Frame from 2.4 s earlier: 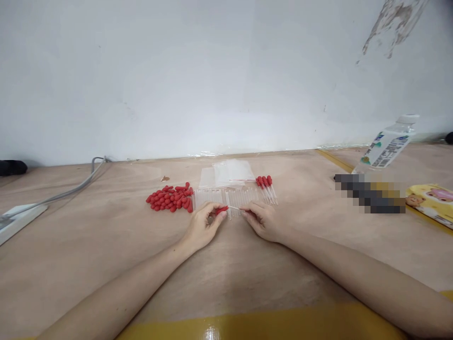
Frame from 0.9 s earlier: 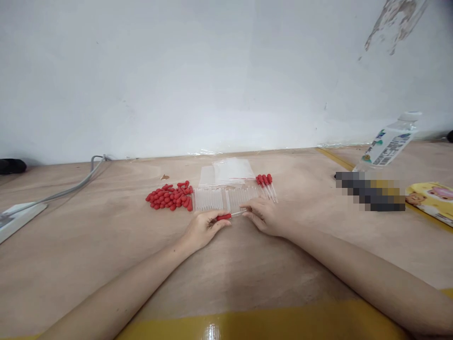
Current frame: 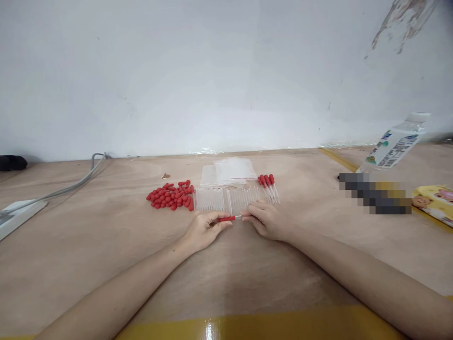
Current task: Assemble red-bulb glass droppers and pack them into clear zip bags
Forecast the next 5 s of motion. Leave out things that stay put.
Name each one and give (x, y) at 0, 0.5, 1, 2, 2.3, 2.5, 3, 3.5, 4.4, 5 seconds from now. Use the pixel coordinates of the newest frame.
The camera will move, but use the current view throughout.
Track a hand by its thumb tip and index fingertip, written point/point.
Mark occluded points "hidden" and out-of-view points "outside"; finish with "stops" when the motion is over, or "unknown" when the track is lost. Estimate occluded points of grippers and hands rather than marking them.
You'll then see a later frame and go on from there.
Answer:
red rubber bulb: (226, 219) (225, 219) (231, 204) (278, 181) (281, 181) (279, 181) (273, 181) stops
clear glass dropper tube: (242, 217) (241, 218) (247, 205) (284, 191) (285, 191) (283, 191) (278, 192) (277, 192) (280, 195) (280, 195)
left hand: (231, 222)/(232, 218) (228, 224)/(230, 221) (225, 220)/(225, 204) (225, 224)/(231, 219) (225, 224)/(230, 218) (226, 224)/(231, 219) (226, 225)/(231, 219) (226, 224)/(231, 218) (226, 223)/(232, 216) (208, 200)/(205, 202)
right hand: (246, 217)/(244, 220) (252, 218)/(246, 222) (252, 204)/(251, 207) (279, 188)/(281, 185) (279, 188)/(283, 188) (280, 190)/(281, 193) (278, 191)/(275, 186) (274, 185)/(276, 185) (261, 208)/(257, 207) (267, 216)/(277, 217)

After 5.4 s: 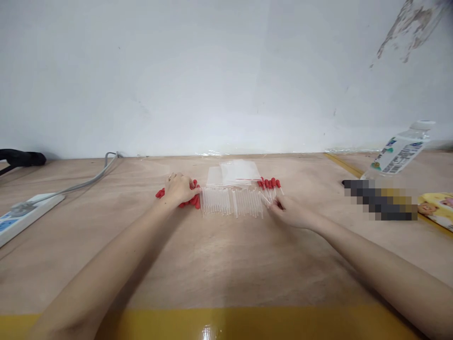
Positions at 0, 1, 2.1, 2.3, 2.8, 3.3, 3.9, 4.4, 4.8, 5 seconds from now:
red rubber bulb: hidden (232, 226) (235, 225) (235, 225) (231, 221) (230, 224) (243, 203) (278, 179) (281, 182) (283, 182)
clear glass dropper tube: (269, 199) (250, 214) (246, 223) (247, 223) (250, 218) (247, 222) (259, 203) (283, 191) stops
left hand: (201, 188)/(192, 190) (238, 228)/(236, 226) (236, 225)/(240, 229) (236, 225)/(240, 232) (237, 225)/(240, 220) (237, 226)/(240, 225) (230, 220)/(229, 202) (228, 222)/(230, 205) stops
right hand: (270, 205)/(278, 210) (256, 217)/(249, 214) (252, 224)/(243, 224) (253, 224)/(244, 224) (258, 222)/(252, 221) (252, 223)/(246, 224) (264, 204)/(260, 207) (279, 190)/(285, 198) (279, 191)/(285, 196) (280, 190)/(285, 194)

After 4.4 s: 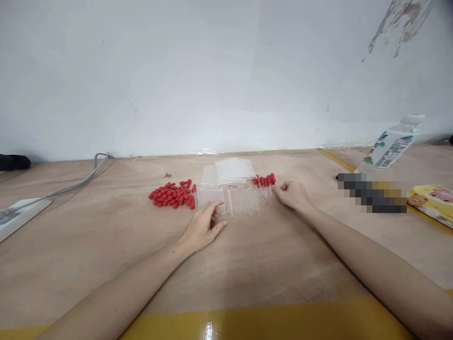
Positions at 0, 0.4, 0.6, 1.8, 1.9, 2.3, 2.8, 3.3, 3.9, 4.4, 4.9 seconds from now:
red rubber bulb: hidden hidden hidden hidden hidden (182, 181) (214, 205) (225, 216) (228, 222) (224, 223) (224, 224)
clear glass dropper tube: hidden hidden hidden (270, 213) (270, 205) (263, 199) (247, 206) (239, 215) (241, 221) stops
left hand: (224, 222)/(225, 204) (224, 222)/(225, 205) (224, 222)/(225, 205) (190, 181)/(190, 182) (184, 178)/(186, 177) (185, 182)/(186, 182) (213, 205)/(214, 203) (227, 218)/(230, 216) (232, 225)/(233, 226) stops
right hand: (275, 187)/(281, 195) (274, 188)/(280, 193) (275, 187)/(281, 191) (271, 213)/(278, 217) (270, 206)/(278, 211) (266, 202)/(264, 202) (255, 210)/(251, 209) (247, 219)/(243, 219) (247, 219)/(244, 222) (250, 220)/(247, 221) (242, 221)/(241, 224)

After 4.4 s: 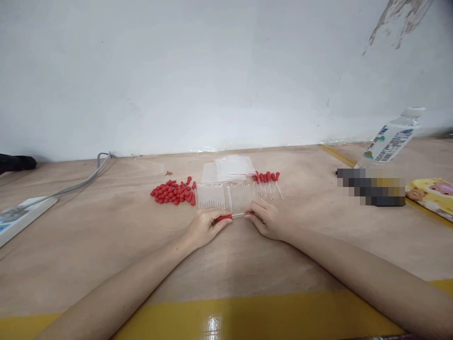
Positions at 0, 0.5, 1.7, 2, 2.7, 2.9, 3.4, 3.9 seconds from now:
red rubber bulb: (224, 218) (224, 219) (278, 176) (278, 178) (276, 175) stops
clear glass dropper tube: (241, 215) (238, 217) (282, 187) stops
clear glass dropper tube: hidden hidden hidden hidden (254, 197) (256, 199) (263, 204) (259, 193)
left hand: (230, 220)/(233, 216) (231, 221)/(233, 218) (226, 219)/(230, 214) (226, 220)/(230, 215) (226, 219)/(230, 215) (226, 220)/(230, 215) (194, 178)/(189, 185) (201, 170)/(200, 175)
right hand: (248, 215)/(246, 217) (241, 216)/(240, 219) (273, 183)/(278, 182) (276, 183)/(275, 182) (254, 192)/(258, 196) (256, 197)/(262, 202) (265, 206)/(270, 210) (260, 197)/(255, 193)

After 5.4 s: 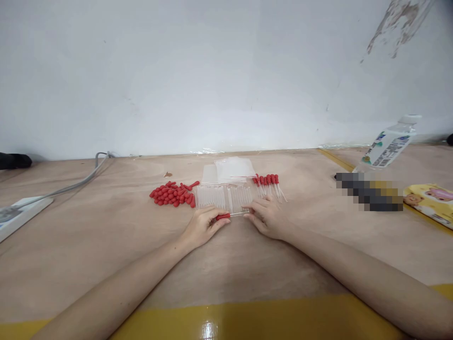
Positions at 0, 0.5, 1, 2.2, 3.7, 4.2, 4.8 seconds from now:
red rubber bulb: (223, 217) (223, 223) (230, 216) (277, 178) stops
clear glass dropper tube: (241, 214) (238, 221) (244, 216) hidden (284, 193) stops
red rubber bulb: (195, 184) (195, 184) (195, 184) (195, 184) (217, 207) (221, 210) (225, 215)
clear glass dropper tube: hidden hidden hidden (258, 205) (240, 206) (238, 210) (237, 214)
left hand: (230, 220)/(230, 216) (230, 224)/(232, 223) (228, 221)/(232, 211) (221, 213)/(222, 210) (222, 208)/(221, 203) (225, 213)/(226, 209) (228, 216)/(230, 217)
right hand: (247, 215)/(244, 213) (243, 219)/(243, 222) (252, 215)/(252, 220) (256, 203)/(262, 206) (245, 209)/(242, 208) (243, 214)/(240, 213) (244, 214)/(240, 215)

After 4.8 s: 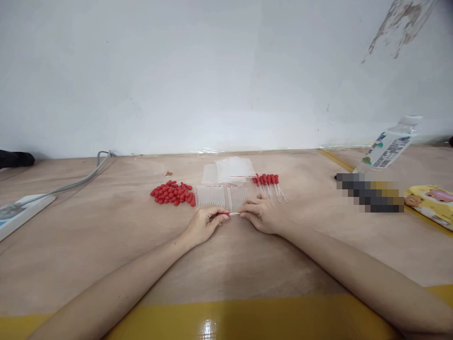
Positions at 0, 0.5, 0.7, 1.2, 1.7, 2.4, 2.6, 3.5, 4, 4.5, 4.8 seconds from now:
red rubber bulb: (224, 214) (223, 211) (223, 211) (222, 215) (221, 213) (257, 178) (255, 180) stops
clear glass dropper tube: (236, 213) (237, 211) (237, 211) (235, 213) (234, 211) (263, 188) (261, 189) hidden hidden (261, 189) (261, 189)
red rubber bulb: hidden hidden hidden hidden hidden hidden hidden hidden (189, 176) (219, 199) (221, 204)
clear glass dropper tube: hidden hidden hidden hidden hidden hidden hidden (249, 194) (251, 196) (238, 201) (238, 202)
left hand: (227, 216)/(229, 216) (227, 213)/(230, 209) (228, 214)/(230, 211) (229, 218)/(230, 215) (228, 215)/(228, 212) (224, 214)/(225, 202) (224, 213)/(226, 202) (195, 184)/(196, 187) (198, 181)/(196, 181) (223, 203)/(218, 203) (223, 206)/(221, 200)
right hand: (243, 213)/(239, 215) (243, 210)/(242, 211) (243, 211)/(241, 213) (239, 214)/(237, 215) (236, 213)/(237, 214) (263, 183)/(270, 193) (258, 185)/(265, 192) (254, 194)/(256, 196) (251, 196)/(253, 197) (244, 203)/(243, 203) (244, 204)/(241, 203)

